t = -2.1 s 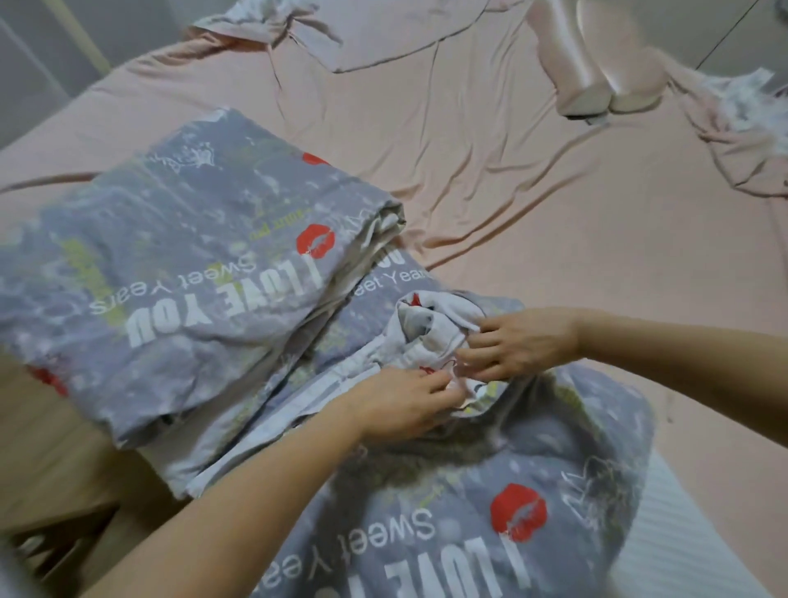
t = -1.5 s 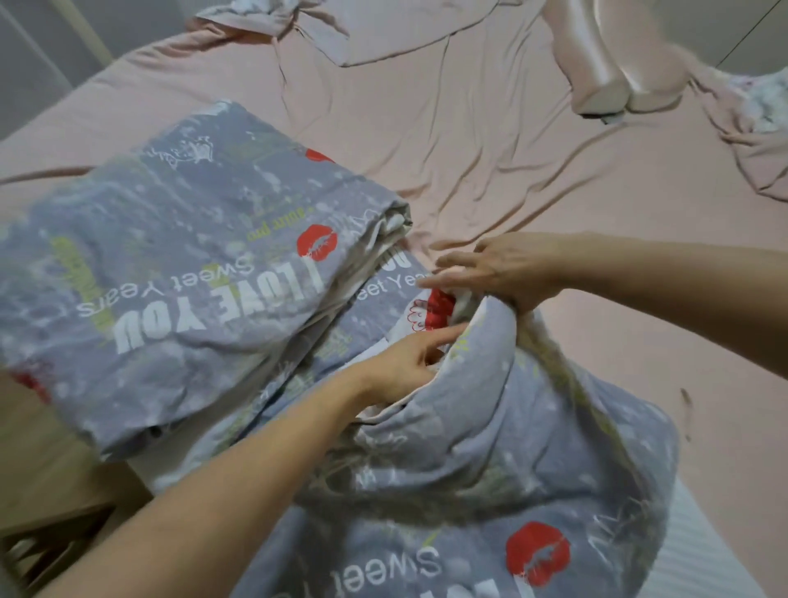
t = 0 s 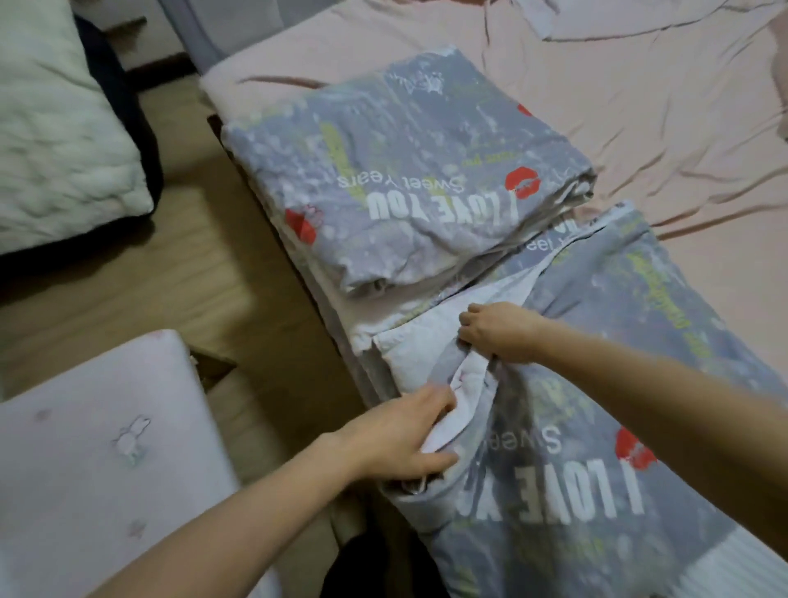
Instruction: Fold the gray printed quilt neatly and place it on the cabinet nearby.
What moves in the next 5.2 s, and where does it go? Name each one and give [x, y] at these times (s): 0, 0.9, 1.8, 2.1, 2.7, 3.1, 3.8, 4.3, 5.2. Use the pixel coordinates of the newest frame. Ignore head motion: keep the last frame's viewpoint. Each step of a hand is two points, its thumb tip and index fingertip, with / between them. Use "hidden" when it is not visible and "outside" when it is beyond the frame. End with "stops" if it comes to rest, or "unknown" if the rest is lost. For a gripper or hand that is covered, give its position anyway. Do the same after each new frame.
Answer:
gray printed quilt: [492, 296] [479, 300] [540, 328] [580, 340] [564, 346] [538, 374] [552, 387] [552, 367] [553, 427]
left hand: [463, 456]/[458, 418] [544, 375]/[548, 319] [637, 290]/[561, 236] [695, 300]/[664, 272] [569, 452]/[567, 388] [492, 515]/[549, 521] [571, 496]/[584, 479] [520, 512]/[576, 489] outside/[678, 540]
right hand: [476, 339]/[466, 333] [633, 419]/[677, 399] [676, 348]/[705, 354] outside [618, 517]/[641, 482] outside/[557, 578] [607, 583]/[602, 548] [506, 525]/[585, 539] outside

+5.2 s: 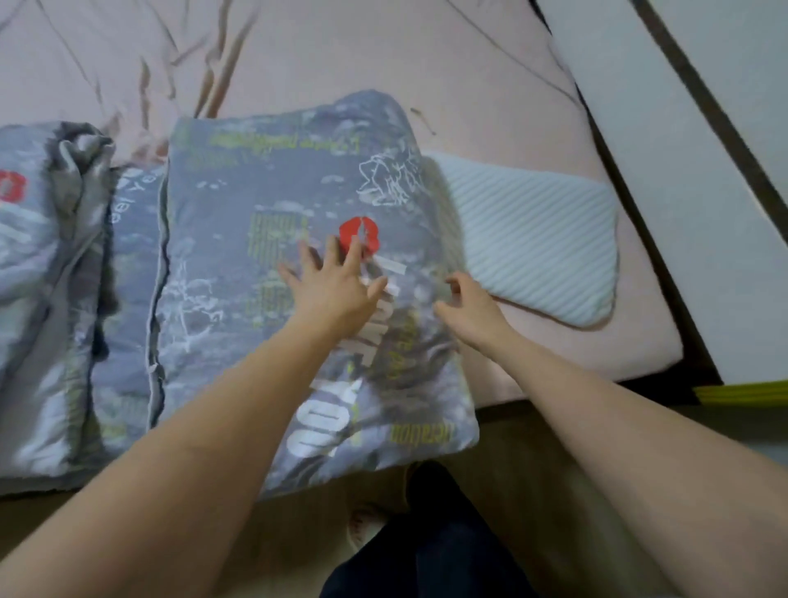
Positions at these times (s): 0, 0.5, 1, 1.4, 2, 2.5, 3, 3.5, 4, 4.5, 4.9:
gray printed quilt: [246, 284] [264, 270] [92, 250] outside outside outside outside outside outside outside outside
left hand: [384, 276]/[357, 237] [378, 260]/[345, 223] [234, 153]/[208, 161] outside outside outside outside outside outside outside outside
right hand: [427, 309]/[441, 289] [389, 275]/[403, 273] [240, 151]/[275, 163] outside outside outside outside outside outside outside outside

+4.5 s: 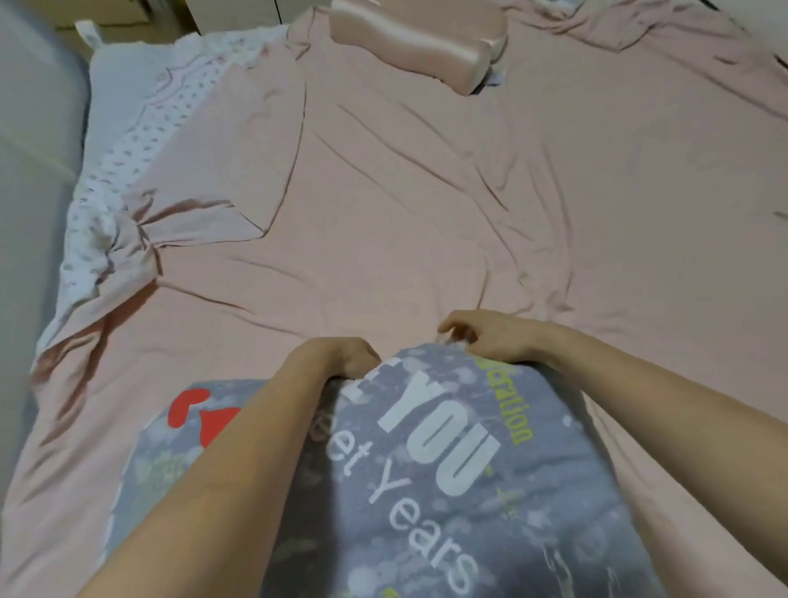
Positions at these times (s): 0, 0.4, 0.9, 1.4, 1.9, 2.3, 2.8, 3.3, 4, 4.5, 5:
gray printed quilt: [400, 493] [418, 491] [475, 488] [417, 521] outside outside outside outside outside outside outside
left hand: [388, 377]/[379, 380] [464, 322]/[425, 353] [507, 269]/[471, 307] [361, 371]/[322, 391] [279, 478]/[245, 462] [195, 427]/[161, 382] outside/[362, 574] outside outside outside outside
right hand: [449, 363]/[444, 343] [452, 306]/[446, 320] [526, 273]/[512, 314] [398, 365]/[403, 362] [339, 422]/[341, 373] [298, 442]/[319, 380] outside outside outside outside outside

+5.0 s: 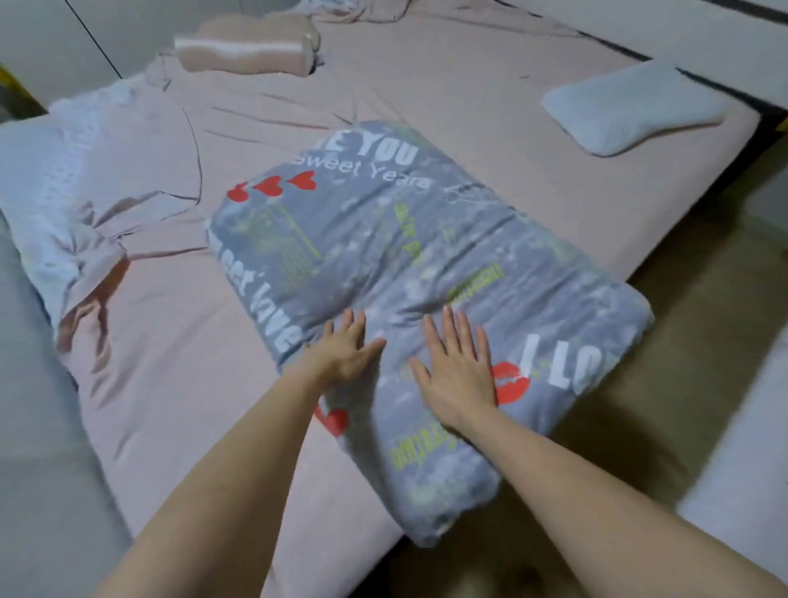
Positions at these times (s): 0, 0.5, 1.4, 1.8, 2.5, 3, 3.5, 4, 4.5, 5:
gray printed quilt: [419, 302] [385, 302] [406, 310] [479, 318] [506, 211] [522, 205] [524, 238] [751, 277] outside hidden
left hand: [379, 341]/[358, 323] [316, 332]/[331, 352] [353, 331]/[350, 339] [467, 285]/[447, 326] [514, 165]/[486, 206] [474, 197]/[475, 133] [501, 209]/[507, 198] [756, 231]/[754, 194] unknown
right hand: [413, 356]/[434, 323] [331, 435]/[314, 400] [386, 444]/[373, 418] [518, 477]/[535, 374] [560, 250]/[564, 222] [585, 231]/[586, 206] [594, 301]/[593, 278] outside unknown

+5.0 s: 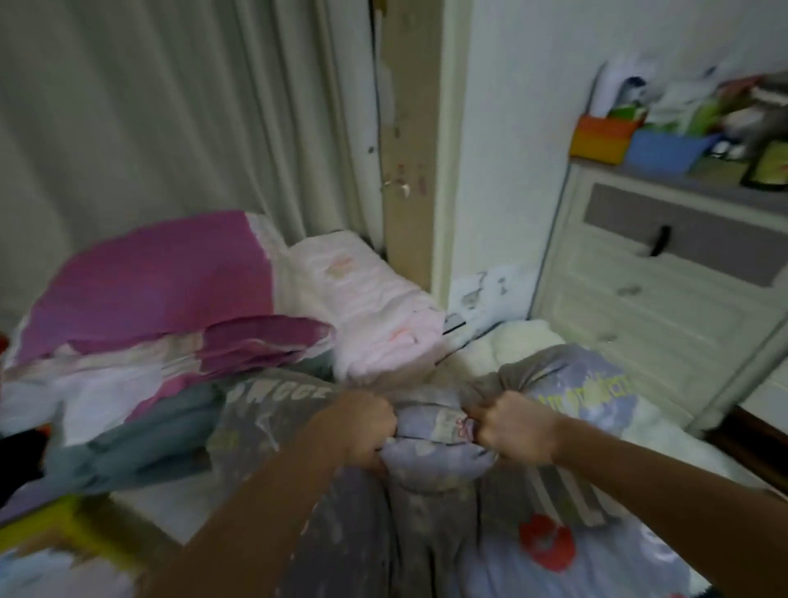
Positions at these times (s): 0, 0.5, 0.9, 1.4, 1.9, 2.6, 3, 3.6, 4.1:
gray printed quilt: [443, 475] [594, 371] [589, 254] [566, 290] [557, 313] [597, 314] [585, 332] [571, 307] [560, 307]
left hand: [388, 462]/[371, 442] [567, 382]/[570, 363] [596, 283]/[602, 271] [518, 336]/[525, 336] [516, 364]/[510, 357] [673, 332]/[678, 308] [649, 394]/[651, 370] [558, 303]/[552, 284] [521, 322]/[508, 305]
right hand: [502, 439]/[504, 436] [664, 418]/[663, 417] [681, 296]/[684, 297] [572, 381]/[576, 397] [547, 401]/[553, 414] [677, 345]/[706, 347] [660, 410]/[691, 417] [561, 308]/[583, 304] [552, 344]/[575, 339]

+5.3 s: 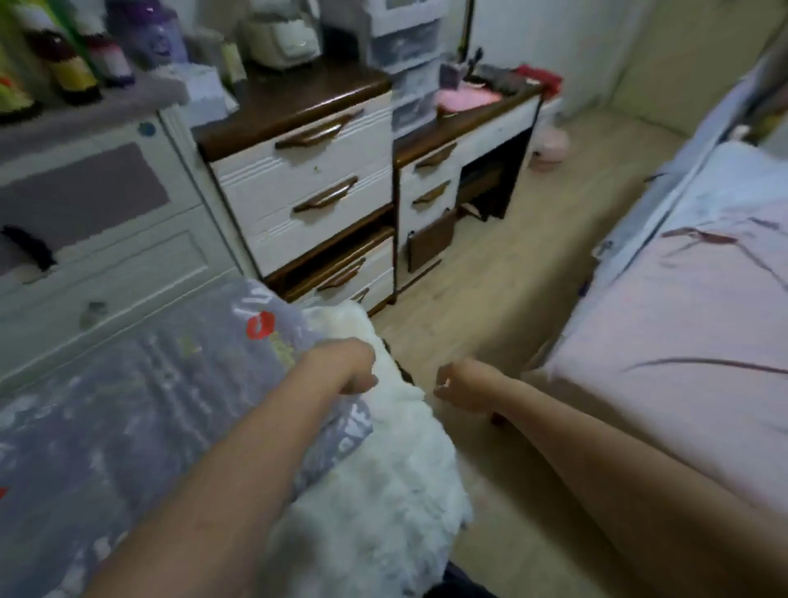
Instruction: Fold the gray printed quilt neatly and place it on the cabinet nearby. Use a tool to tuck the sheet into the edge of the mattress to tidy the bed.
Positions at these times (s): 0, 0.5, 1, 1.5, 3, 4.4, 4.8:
left hand: [372, 374]/[364, 363] outside outside outside [760, 338]/[756, 335] [681, 196]/[664, 203] [195, 375]/[164, 387]
right hand: [435, 386]/[440, 380] outside outside outside outside [682, 183]/[673, 198] [282, 286]/[291, 302]

